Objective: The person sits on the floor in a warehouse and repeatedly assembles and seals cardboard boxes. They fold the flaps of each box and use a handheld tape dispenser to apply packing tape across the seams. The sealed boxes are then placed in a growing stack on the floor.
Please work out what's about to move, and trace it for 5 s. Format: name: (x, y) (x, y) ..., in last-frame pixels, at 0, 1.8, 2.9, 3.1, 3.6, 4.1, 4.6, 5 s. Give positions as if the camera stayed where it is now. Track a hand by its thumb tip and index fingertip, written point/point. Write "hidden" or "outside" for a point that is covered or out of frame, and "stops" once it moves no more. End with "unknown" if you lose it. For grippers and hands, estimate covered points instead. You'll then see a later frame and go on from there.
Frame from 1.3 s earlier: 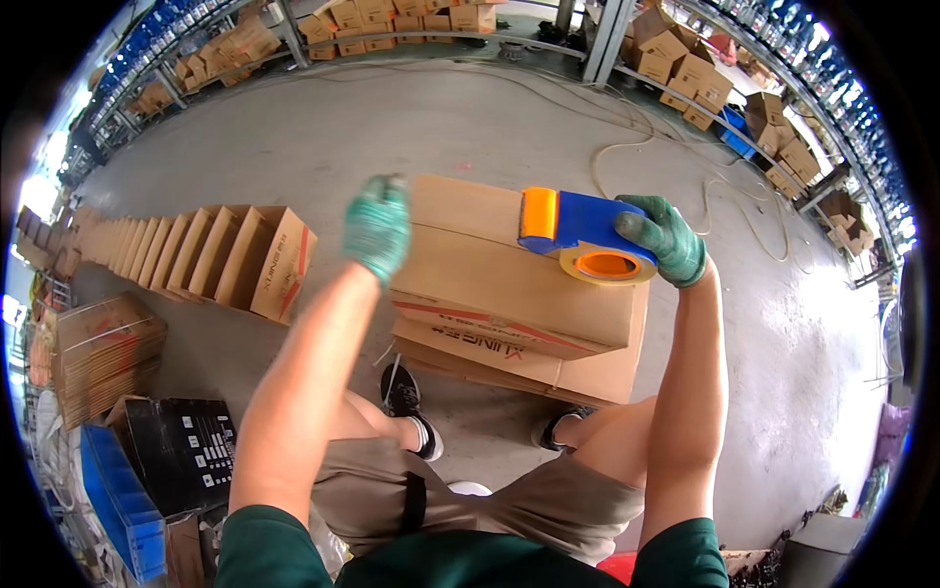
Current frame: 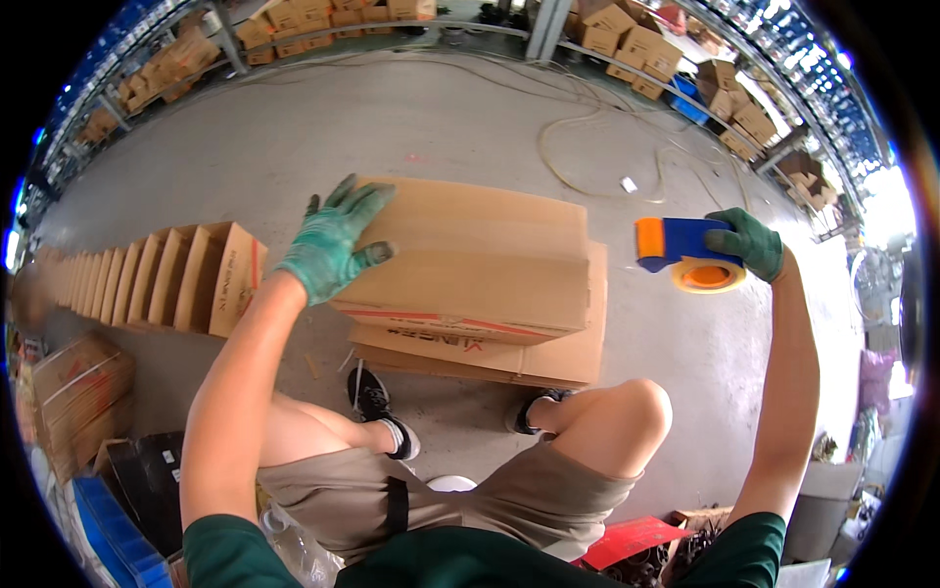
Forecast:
blue and orange tape dispenser: (690, 250) (586, 302) (548, 344) (548, 344) (548, 344) (575, 290) (575, 290) (585, 300)
brown printed cardboard box: (463, 262) (468, 255) (347, 250) (296, 243) (264, 291) stops
brown printed cardboard box: (492, 353) (492, 353) (492, 353) (492, 353) (492, 353) (492, 353) (469, 289) (428, 221)
left hand: (400, 256)/(388, 191) (588, 272)/(593, 250) (229, 254)/(251, 265) (220, 312)/(228, 306) (263, 357)/(249, 337) (352, 278)/(352, 266) (367, 265)/(367, 257) (273, 239)/(279, 213)
right hand: (704, 244)/(699, 233) (570, 312)/(565, 296) (534, 283)/(516, 213) (509, 270)/(491, 209) (533, 318)/(518, 284) (560, 324)/(559, 295) (553, 316)/(551, 302) (559, 306)/(566, 296)

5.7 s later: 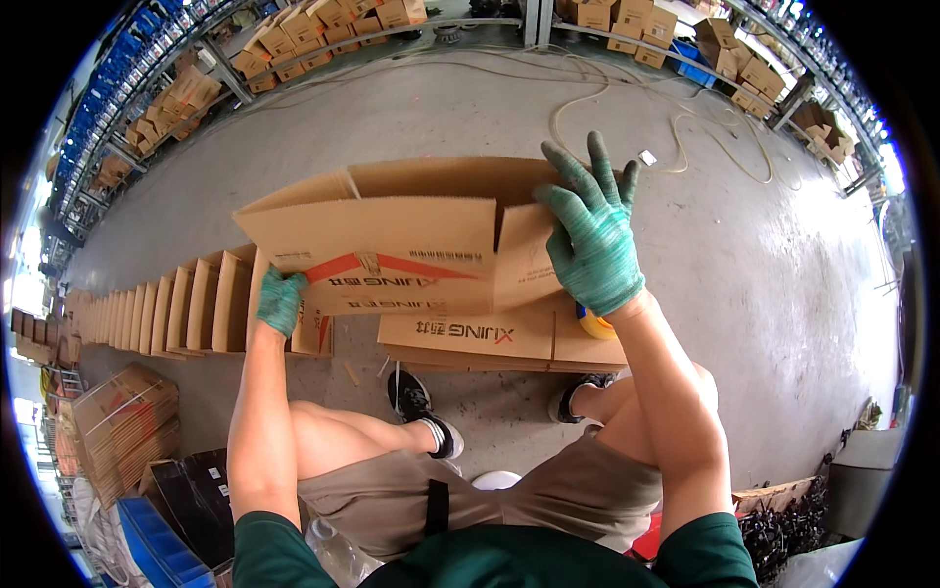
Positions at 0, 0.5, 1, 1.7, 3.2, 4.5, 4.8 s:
blue and orange tape dispenser: (595, 320) (595, 320) (595, 320) (595, 320) (530, 214) (480, 217) (490, 215)
brown printed cardboard box: (419, 243) (437, 232) (453, 236) (462, 249) (480, 261) stops
left hand: (304, 277)/(304, 248) (317, 257)/(323, 222) (357, 230)/(326, 190) (346, 222)/(347, 197) (401, 203)/(423, 223) (367, 249)/(365, 239) (416, 278)/(410, 196)
right hand: (569, 225)/(542, 197) (539, 242)/(507, 210) (573, 157)/(573, 144) (566, 225)/(554, 191) (574, 181)/(570, 195) (541, 203)/(554, 205) (542, 198)/(558, 202)

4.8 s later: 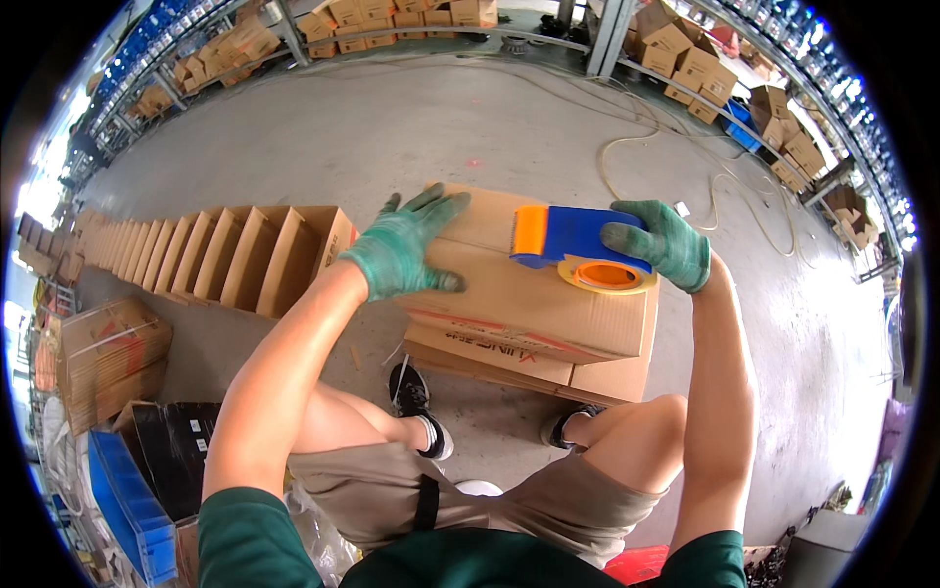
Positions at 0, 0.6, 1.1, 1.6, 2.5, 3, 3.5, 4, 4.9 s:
blue and orange tape dispenser: (585, 247) (706, 307) (668, 302) (638, 324) (633, 307) stops
brown printed cardboard box: (308, 257) (308, 257) (308, 257) (308, 257) (308, 257) (308, 257) (308, 257) (308, 257) (230, 258)
brown printed cardboard box: (514, 276) (528, 274) (538, 274) (525, 273) (514, 267) (395, 208) (351, 276) (347, 275) (279, 269)
row of open cardboard boxes: (176, 253) (176, 253) (176, 253) (176, 253) (176, 253) (176, 253) (176, 253) (176, 253) (152, 244)
left hand: (456, 280)/(467, 199) (443, 290)/(468, 230) (635, 330)/(637, 306) (644, 329)/(626, 309) (401, 202)/(401, 204) (286, 251)/(297, 254) (324, 331)/(334, 335) (350, 305)/(371, 302) (342, 281)/(334, 279)
right hand: (603, 234)/(610, 240) (717, 305)/(720, 287) (666, 322)/(660, 296) (623, 349)/(625, 346) (631, 300)/(623, 279) (571, 273)/(563, 208) (571, 302)/(557, 262) (559, 339)/(540, 307) (563, 334)/(546, 311)

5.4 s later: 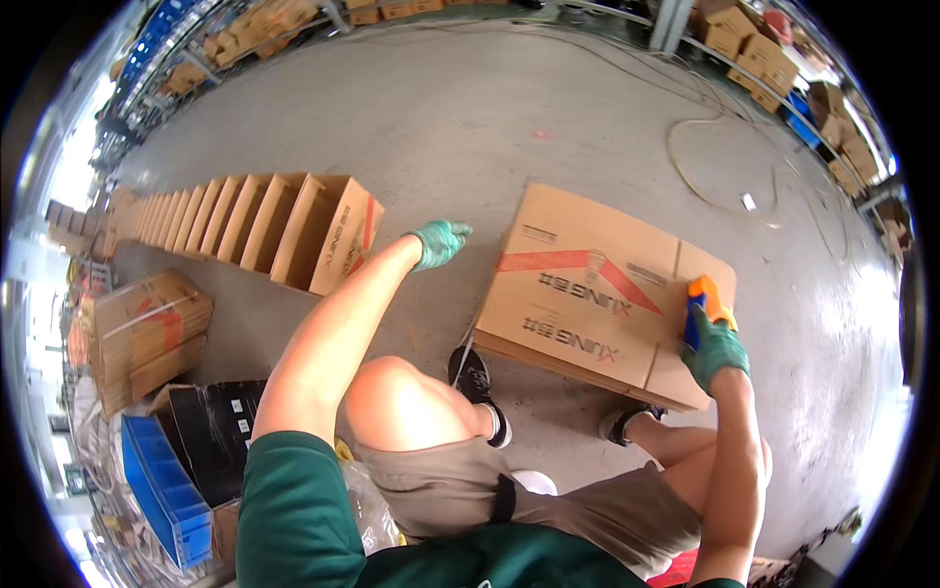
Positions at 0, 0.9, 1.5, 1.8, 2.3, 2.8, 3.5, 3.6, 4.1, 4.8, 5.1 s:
blue and orange tape dispenser: (707, 312) (714, 324) (730, 385) (730, 385) (730, 385) (730, 385) (730, 385) (723, 353) (849, 312) (839, 376) (835, 381)
brown printed cardboard box: (602, 291) (583, 219) (587, 238) (589, 220) (625, 252) (611, 267) (604, 264) (609, 265) (608, 263) (633, 281) (621, 278)
left hand: (463, 243)/(472, 235) (417, 192)/(414, 163) (407, 212)/(406, 174) (419, 216)/(408, 170) (485, 211)/(505, 206) (517, 204)/(500, 149) (490, 198)/(499, 168) (497, 197)/(506, 170) (493, 198)/(506, 171) (560, 194)/(553, 174) (649, 231)/(659, 263)
right hand: (689, 350)/(702, 306) (691, 334)/(696, 322) (723, 274)/(733, 227) (736, 286)/(735, 244) (701, 286)/(690, 259) (706, 284)/(701, 259) (705, 305)/(710, 284) (685, 329)/(691, 314) (816, 257)/(803, 222) (748, 252)/(720, 254) (748, 252)/(721, 254)

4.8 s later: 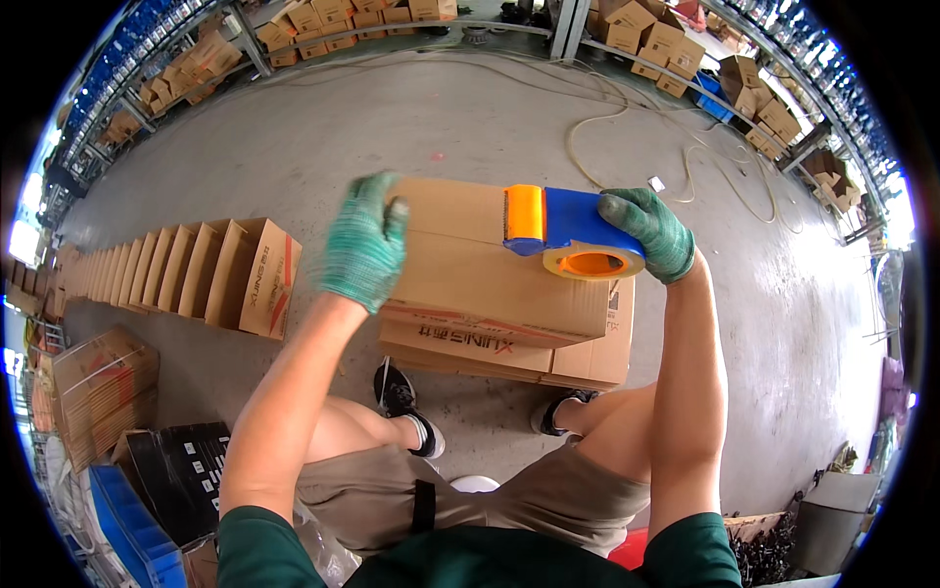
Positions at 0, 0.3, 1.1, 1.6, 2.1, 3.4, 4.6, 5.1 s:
blue and orange tape dispenser: (573, 231) (571, 234) (544, 234) (555, 231) (719, 287) hidden (582, 322) (582, 322)
brown printed cardboard box: (492, 262) (477, 261) (477, 261) (488, 262) (501, 257) (462, 255) (349, 261) (281, 282)
left hand: (408, 198)/(403, 183) (494, 212)/(516, 241) (348, 223)/(360, 227) (437, 262)/(431, 184) (427, 282)/(443, 212) (628, 286)/(632, 260) (281, 258)/(298, 252) (260, 339)/(256, 335)
right hand: (599, 206)/(583, 219) (599, 205)/(584, 219) (566, 222)/(578, 231) (568, 211)/(580, 223) (724, 282)/(731, 280) (611, 281)/(601, 274) (570, 281)/(555, 208) (560, 290)/(543, 247)

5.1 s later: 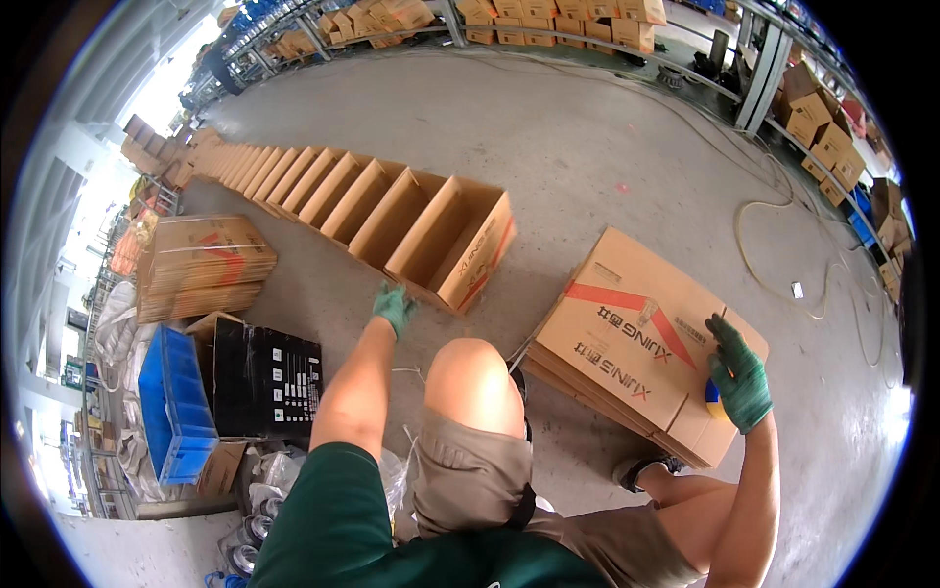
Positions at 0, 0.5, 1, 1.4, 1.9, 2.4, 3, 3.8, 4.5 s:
blue and orange tape dispenser: (715, 397) (735, 365) (734, 368) (753, 376) (745, 422) stops
brown printed cardboard box: (452, 243) (495, 264) stops
brown printed cardboard box: (646, 335) (646, 335) (651, 340) (654, 262) (651, 268) (662, 265) (678, 298) (660, 311) (664, 313)
left hand: (403, 286)/(398, 280) (514, 261)/(521, 259) (573, 281)/(566, 274) (523, 217)/(533, 187) (500, 226)/(515, 194) (512, 246)/(522, 213) (586, 228)/(584, 216) (581, 223)/(589, 204) (575, 233)/(589, 208)
right hand: (716, 362)/(717, 319) (709, 408)/(722, 371) (712, 403)/(706, 385) (718, 390)/(722, 382) (761, 311)/(779, 262) (772, 326)/(771, 301) (752, 327)/(748, 295) (735, 335)/(736, 314) (756, 339)/(761, 305)

